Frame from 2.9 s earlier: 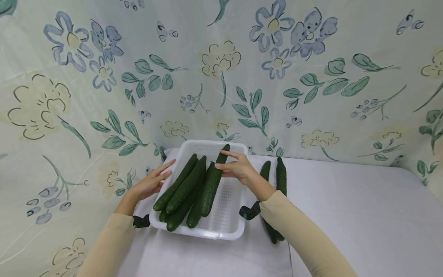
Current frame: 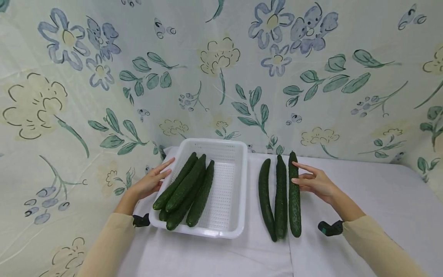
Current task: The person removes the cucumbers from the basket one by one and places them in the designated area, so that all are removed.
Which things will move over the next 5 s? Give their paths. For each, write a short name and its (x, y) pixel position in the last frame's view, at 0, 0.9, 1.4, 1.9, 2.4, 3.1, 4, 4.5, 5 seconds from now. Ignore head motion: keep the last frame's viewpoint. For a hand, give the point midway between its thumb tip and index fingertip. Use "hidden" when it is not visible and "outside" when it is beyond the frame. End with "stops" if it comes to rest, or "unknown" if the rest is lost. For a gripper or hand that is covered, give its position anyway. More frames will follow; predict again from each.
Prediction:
dark green cucumber: (294, 195) (293, 200) (292, 200) (291, 200) (296, 201) (299, 202) stops
right hand: (298, 172) (299, 178) (297, 179) (296, 181) (300, 181) (302, 180) (306, 176) (298, 160) (278, 147)

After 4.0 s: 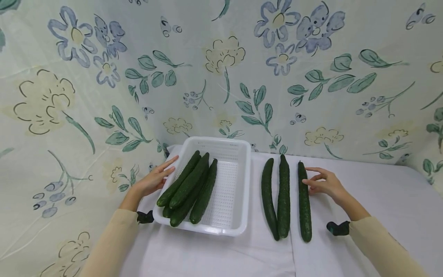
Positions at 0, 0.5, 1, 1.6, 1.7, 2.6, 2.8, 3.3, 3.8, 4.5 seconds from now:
right hand: (310, 175) (302, 159) (282, 147) (253, 140) (250, 140) (217, 157) (215, 160) (213, 170) (212, 175) (210, 179)

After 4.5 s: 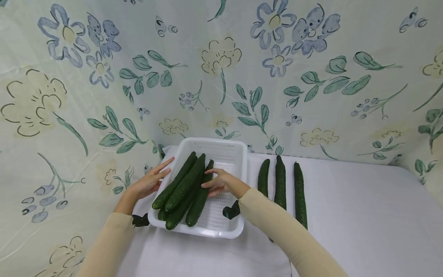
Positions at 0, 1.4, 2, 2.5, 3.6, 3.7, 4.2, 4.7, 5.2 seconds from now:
long dark green cucumber: (201, 195) (201, 192) (204, 186) (211, 185) (239, 183) (241, 183) (255, 184) (270, 186) (288, 193)
right hand: (206, 180) (208, 172) (210, 165) (217, 161) (245, 159) (247, 160) (260, 160) (274, 163) (292, 169)

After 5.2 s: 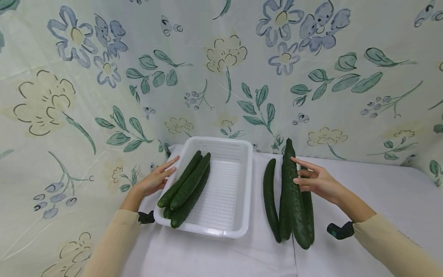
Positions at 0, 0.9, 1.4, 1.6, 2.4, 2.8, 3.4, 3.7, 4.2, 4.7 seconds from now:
long dark green cucumber: (294, 194) (321, 202) (326, 205) (325, 204) (323, 205) (325, 207) stops
right hand: (298, 169) (327, 179) (330, 183) (329, 183) (326, 185) (329, 187) (333, 188) (335, 189) (334, 171) (314, 153)

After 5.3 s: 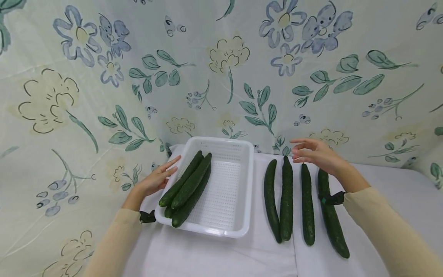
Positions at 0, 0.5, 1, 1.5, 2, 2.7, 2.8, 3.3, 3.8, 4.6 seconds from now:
right hand: (297, 147) (279, 144) (257, 145) (232, 148) (214, 155) (204, 162) stops

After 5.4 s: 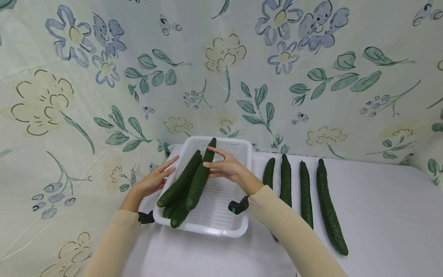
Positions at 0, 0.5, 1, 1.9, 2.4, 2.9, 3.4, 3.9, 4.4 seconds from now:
thick dark green cucumber: (201, 175) (210, 175) (225, 179) (248, 179) (263, 180) (279, 184) (291, 187) (303, 188) (320, 189)
right hand: (209, 156) (218, 153) (232, 156) (254, 157) (270, 159) (285, 164) (299, 168) (310, 168) (327, 170)

